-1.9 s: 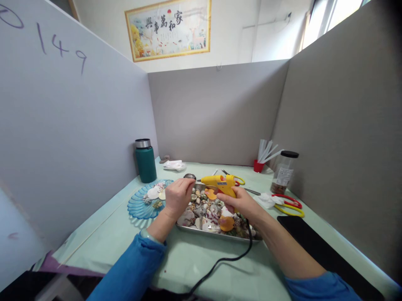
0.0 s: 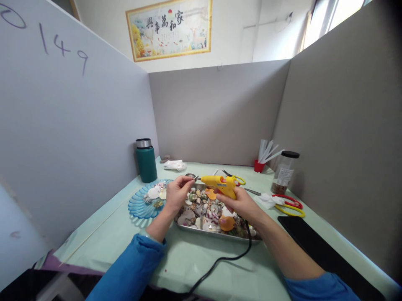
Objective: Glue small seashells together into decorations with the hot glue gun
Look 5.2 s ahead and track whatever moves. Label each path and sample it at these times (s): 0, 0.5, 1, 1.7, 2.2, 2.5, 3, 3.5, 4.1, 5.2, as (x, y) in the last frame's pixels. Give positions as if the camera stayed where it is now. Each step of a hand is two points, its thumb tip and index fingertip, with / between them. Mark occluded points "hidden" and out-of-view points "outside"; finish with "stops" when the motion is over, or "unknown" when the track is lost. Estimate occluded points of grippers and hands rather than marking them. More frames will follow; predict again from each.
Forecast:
yellow hot glue gun: (222, 182) (223, 182) (223, 182) (223, 183) (219, 187) (215, 193) (214, 195) stops
right hand: (216, 195)/(214, 193) (216, 195)/(214, 193) (216, 194)/(214, 192) (216, 194)/(214, 193) (215, 197)/(216, 196) (214, 202)/(212, 195) (226, 206)/(212, 193) stops

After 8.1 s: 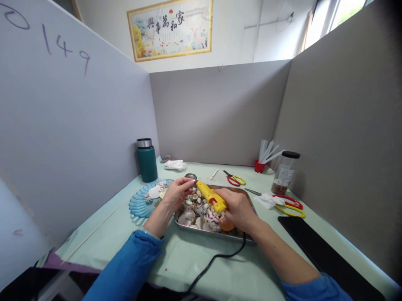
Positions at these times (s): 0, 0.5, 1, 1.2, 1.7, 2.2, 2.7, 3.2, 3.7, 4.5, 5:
yellow hot glue gun: (212, 196) (212, 196) (213, 196) (213, 196) (212, 196) (213, 196) (213, 196) (214, 196) (216, 204) (217, 214) (217, 214)
small pale seashell: (194, 181) (194, 181) (194, 180) (194, 180) (194, 180) (194, 181) (194, 181) (194, 181) (195, 180) (198, 185) (201, 187)
left hand: (194, 182)/(193, 181) (194, 181)/(192, 181) (194, 182)/(193, 181) (194, 182)/(193, 181) (194, 181)/(192, 181) (193, 181)/(192, 180) (194, 182)/(192, 181) (193, 182)/(191, 181) (193, 181)/(192, 180) (198, 186)/(197, 186) (200, 188)/(199, 189)
right hand: (226, 207)/(211, 193) (226, 207)/(211, 194) (227, 208)/(212, 193) (227, 206)/(212, 192) (227, 207)/(212, 193) (227, 206)/(212, 193) (227, 205)/(212, 192) (227, 205)/(212, 192) (221, 215)/(219, 203) (233, 200)/(230, 200) (226, 194)/(225, 194)

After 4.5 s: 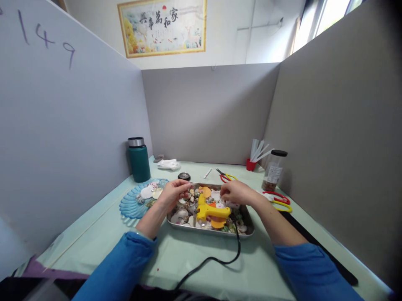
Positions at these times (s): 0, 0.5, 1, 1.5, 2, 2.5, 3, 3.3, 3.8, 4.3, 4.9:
round white seashell: (215, 195) (215, 195) (213, 184) (213, 181) (216, 185) (211, 183) (200, 188) (202, 186) (198, 191) (200, 184) (199, 185)
right hand: (225, 197)/(223, 198) (219, 192)/(218, 192) (218, 182)/(214, 179) (216, 181)/(217, 183) (220, 183)/(220, 184) (213, 179)/(215, 183) (203, 187)/(209, 192) (206, 183)/(206, 190) (200, 197)/(203, 197) (203, 188)/(205, 190) (203, 190)/(206, 192)

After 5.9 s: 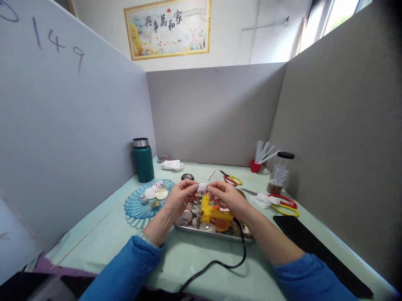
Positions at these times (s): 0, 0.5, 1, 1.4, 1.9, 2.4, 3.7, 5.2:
left hand: (198, 186)/(196, 185) (198, 187)/(197, 186) (199, 188)/(198, 186) (199, 189)/(200, 186) (203, 191)/(201, 188) (202, 191)/(200, 184) (199, 186)/(208, 192) (203, 193)/(208, 191)

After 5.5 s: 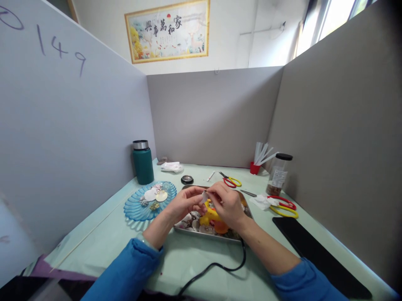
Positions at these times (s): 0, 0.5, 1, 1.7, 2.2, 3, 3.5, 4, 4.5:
right hand: (211, 194)/(208, 196) (209, 193)/(211, 192) (210, 192)/(212, 196) (209, 193)/(209, 195) (204, 199)/(204, 189) stops

